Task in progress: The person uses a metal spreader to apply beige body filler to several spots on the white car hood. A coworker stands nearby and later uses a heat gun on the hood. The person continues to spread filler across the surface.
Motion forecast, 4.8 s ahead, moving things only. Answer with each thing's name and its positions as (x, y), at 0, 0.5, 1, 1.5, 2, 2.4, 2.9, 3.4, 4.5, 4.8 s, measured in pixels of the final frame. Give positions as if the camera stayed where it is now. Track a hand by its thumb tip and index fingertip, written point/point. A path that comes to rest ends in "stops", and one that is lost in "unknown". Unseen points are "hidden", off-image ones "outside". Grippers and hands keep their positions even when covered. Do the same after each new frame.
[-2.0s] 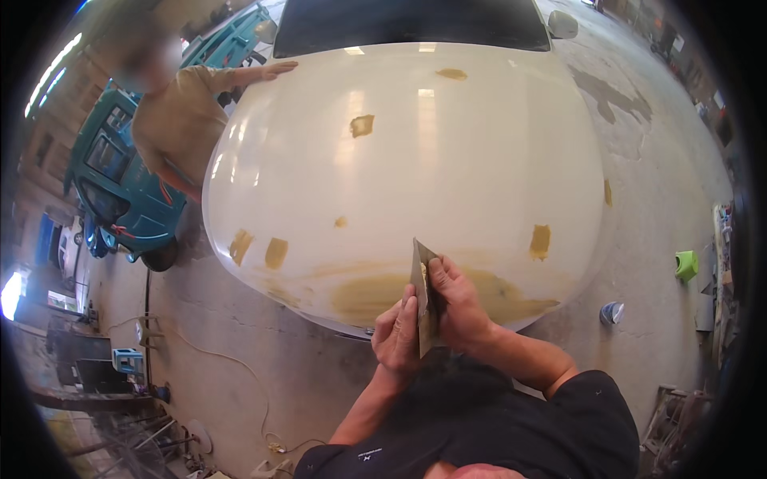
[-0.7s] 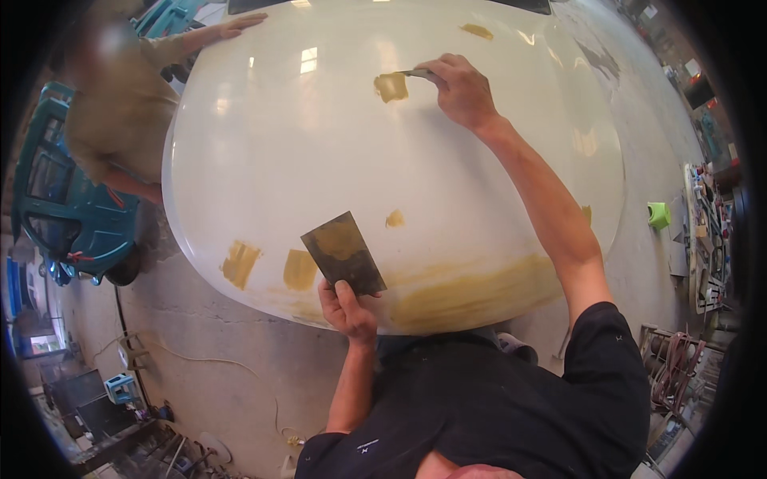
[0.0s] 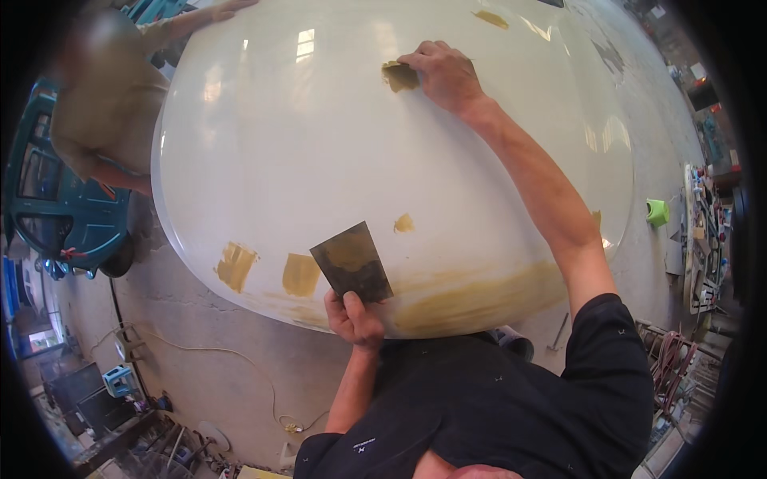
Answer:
metal spreader blade: (415, 69) (446, 81) (432, 71) (428, 60) (440, 66) (427, 67) (444, 65) (435, 72) (443, 205) (472, 248)
metal plate with beige filler: (351, 263) (355, 267) (357, 267) (359, 268) (360, 268) (362, 269) (360, 263) (363, 265) (356, 267) (335, 328)
left hand: (345, 295)/(348, 279) (348, 295)/(351, 279) (350, 297)/(350, 279) (351, 297)/(351, 280) (353, 297)/(354, 281) (353, 295)/(356, 283) (352, 292)/(354, 277) (356, 294)/(355, 276) (345, 295)/(349, 280) (330, 350)/(331, 334)
right hand: (427, 67)/(404, 60) (443, 92)/(415, 80) (435, 87)/(405, 79) (436, 71)/(408, 63) (444, 78)/(416, 68) (433, 75)/(404, 68) (454, 77)/(423, 66) (442, 81)/(414, 73) (476, 218)/(448, 202) (486, 255)/(473, 238)

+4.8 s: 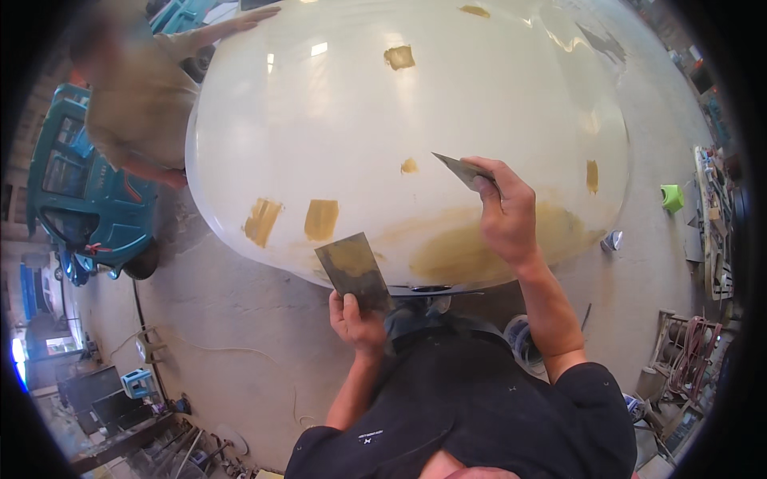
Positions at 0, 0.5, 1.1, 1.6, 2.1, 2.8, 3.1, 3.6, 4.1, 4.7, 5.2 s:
metal spreader blade: (467, 171) (465, 219) (453, 175) (462, 168) (445, 199) (344, 233) (358, 222) (354, 233) (365, 211) (352, 255) (302, 309)
metal plate with beige filler: (352, 273) (335, 301) (259, 275) (297, 273) (289, 274) (269, 278) (256, 273) (251, 266) (253, 266) (259, 270) (288, 319)
left hand: (346, 295)/(348, 280) (327, 322)/(331, 307) (253, 295)/(256, 282) (286, 293)/(293, 281) (277, 294)/(284, 282) (257, 291)/(264, 284) (244, 285)/(252, 278) (240, 279)/(248, 271) (240, 279)/(248, 270) (245, 283)/(253, 274) (269, 319)/(282, 314)
right hand: (482, 180)/(467, 161) (482, 224)/(467, 207) (451, 191)/(429, 172) (454, 185)/(434, 168) (442, 213)/(423, 193) (361, 255)/(336, 228) (351, 238)/(334, 213) (348, 253)/(335, 230) (363, 225)/(347, 200) (344, 273)/(327, 249) (305, 326)/(300, 299)

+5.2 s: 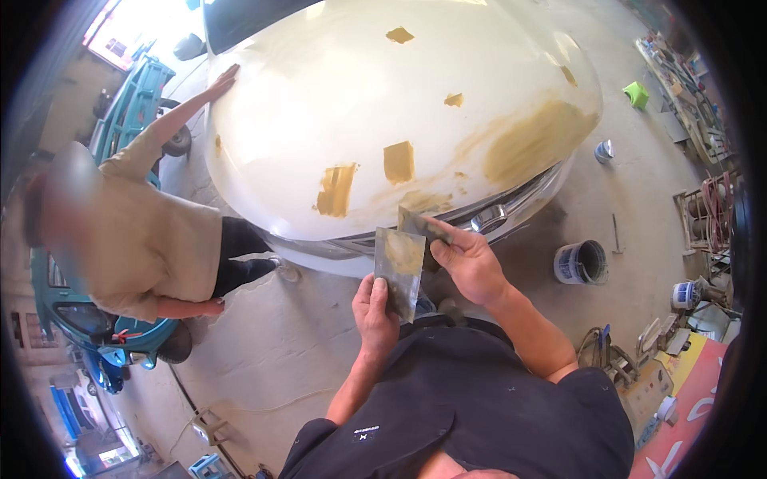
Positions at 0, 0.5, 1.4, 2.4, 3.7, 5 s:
metal spreader blade: (424, 230) (448, 301) (355, 277) (368, 179) (376, 171) (365, 202)
metal plate with beige filler: (398, 272) (406, 311) (331, 273) (273, 271) (274, 259) (280, 259)
left hand: (378, 281)/(389, 272) (385, 321)/(394, 310) (328, 296)/(329, 276) (264, 281)/(275, 276) (264, 268)/(274, 264) (268, 269)/(278, 261)
right hand: (434, 246)/(418, 221) (456, 302)/(440, 292) (357, 258)/(353, 252) (369, 192)/(352, 175) (372, 187)/(357, 168) (359, 222)/(345, 202)

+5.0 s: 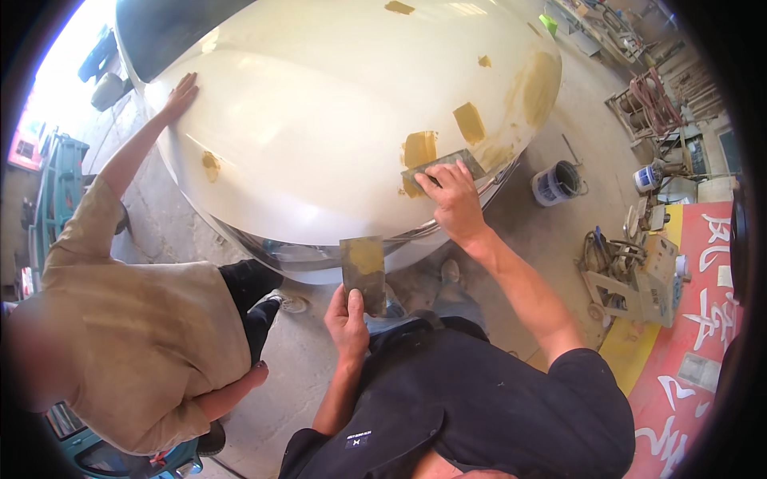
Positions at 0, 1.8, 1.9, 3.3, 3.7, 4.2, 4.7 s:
metal spreader blade: (443, 171) (455, 136) (455, 137) (444, 201) (451, 152) (429, 229) (438, 300)
metal plate with beige filler: (363, 273) (363, 272) (364, 272) (364, 274) (363, 275) (397, 278) (401, 311)
left hand: (356, 291)/(359, 277) (353, 289)/(356, 276) (354, 290)/(357, 276) (353, 292)/(355, 277) (351, 294)/(355, 278) (374, 287)/(383, 271) (378, 322)/(386, 303)
right hand: (441, 195)/(420, 178) (452, 156)/(433, 137) (449, 153)/(430, 135) (442, 215)/(424, 197) (460, 167)/(443, 144) (446, 240)/(431, 205) (447, 312)/(429, 291)

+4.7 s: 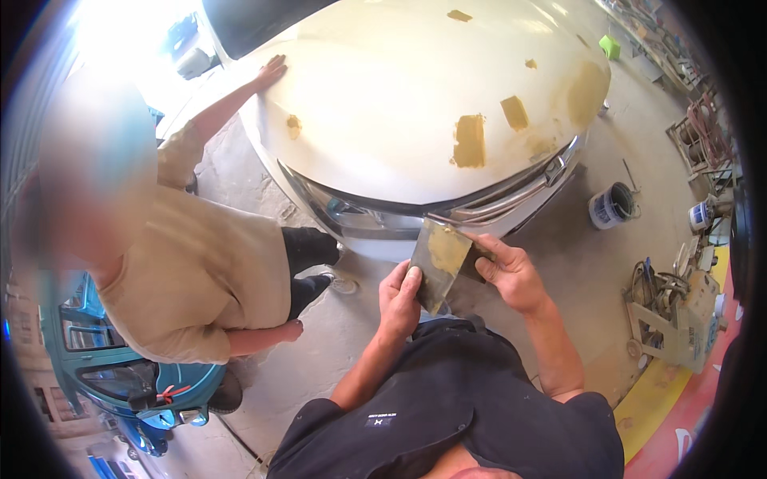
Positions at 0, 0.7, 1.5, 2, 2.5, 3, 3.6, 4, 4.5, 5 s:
metal spreader blade: (470, 248) (430, 274) (328, 200) (329, 106) (322, 109) (323, 114) (316, 99) (318, 103) (318, 113) (316, 110)
metal plate with beige filler: (437, 263) (394, 273) (288, 237) (277, 225) (279, 227) (263, 226) (269, 215) (268, 213) (263, 208) (266, 206)
left hand: (415, 268)/(425, 256) (389, 295)/(389, 277) (277, 247)/(284, 238) (267, 236)/(275, 230) (268, 238)/(276, 234) (254, 235)/(262, 231) (258, 223)/(268, 218) (258, 221)/(266, 216) (253, 217)/(262, 211) (256, 215)/(264, 208)
right hand: (477, 262)/(462, 238) (433, 253)/(427, 242) (329, 178)/(326, 171) (327, 98)/(322, 94) (325, 121)/(307, 119) (328, 130)/(312, 128) (322, 117)/(309, 118) (321, 120)/(308, 119) stops

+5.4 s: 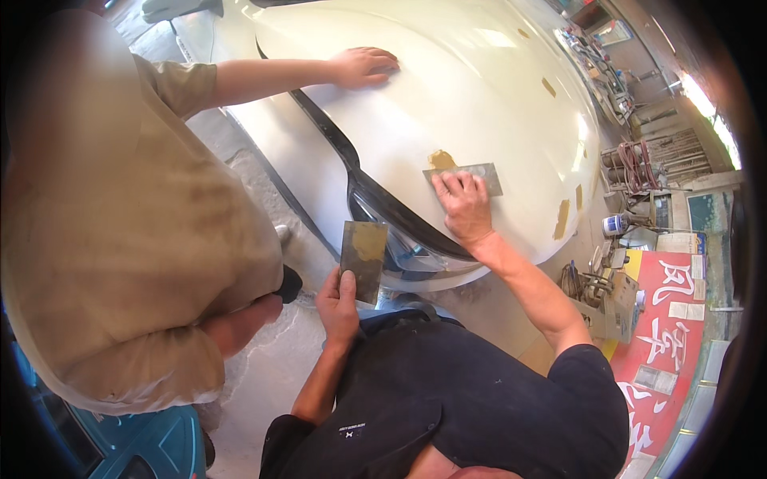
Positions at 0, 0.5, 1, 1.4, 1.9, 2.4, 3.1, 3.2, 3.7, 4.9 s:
metal spreader blade: (463, 182) (468, 181) (482, 175) (498, 240) (538, 303) (561, 338) (588, 327) (594, 317) (612, 258) (626, 174)
metal plate with beige filler: (363, 260) (364, 256) (369, 257) (402, 267) (505, 295) (566, 324) (618, 289) (622, 284) (620, 250) (620, 183)
left hand: (348, 274)/(351, 259) (348, 269)/(350, 254) (352, 271)/(355, 256) (381, 275)/(387, 263) (494, 296)/(496, 289) (563, 322)/(561, 319) (617, 285)/(614, 287) (621, 278)/(618, 281) (620, 249)/(615, 248) (620, 184)/(616, 182)
right hand: (451, 196)/(438, 175) (460, 195)/(444, 177) (482, 187)/(461, 175) (504, 244)/(505, 224) (551, 308)/(553, 293) (568, 342)/(566, 336) (594, 330)/(594, 325) (600, 319)/(599, 315) (616, 260)/(614, 254) (631, 175)/(627, 168)

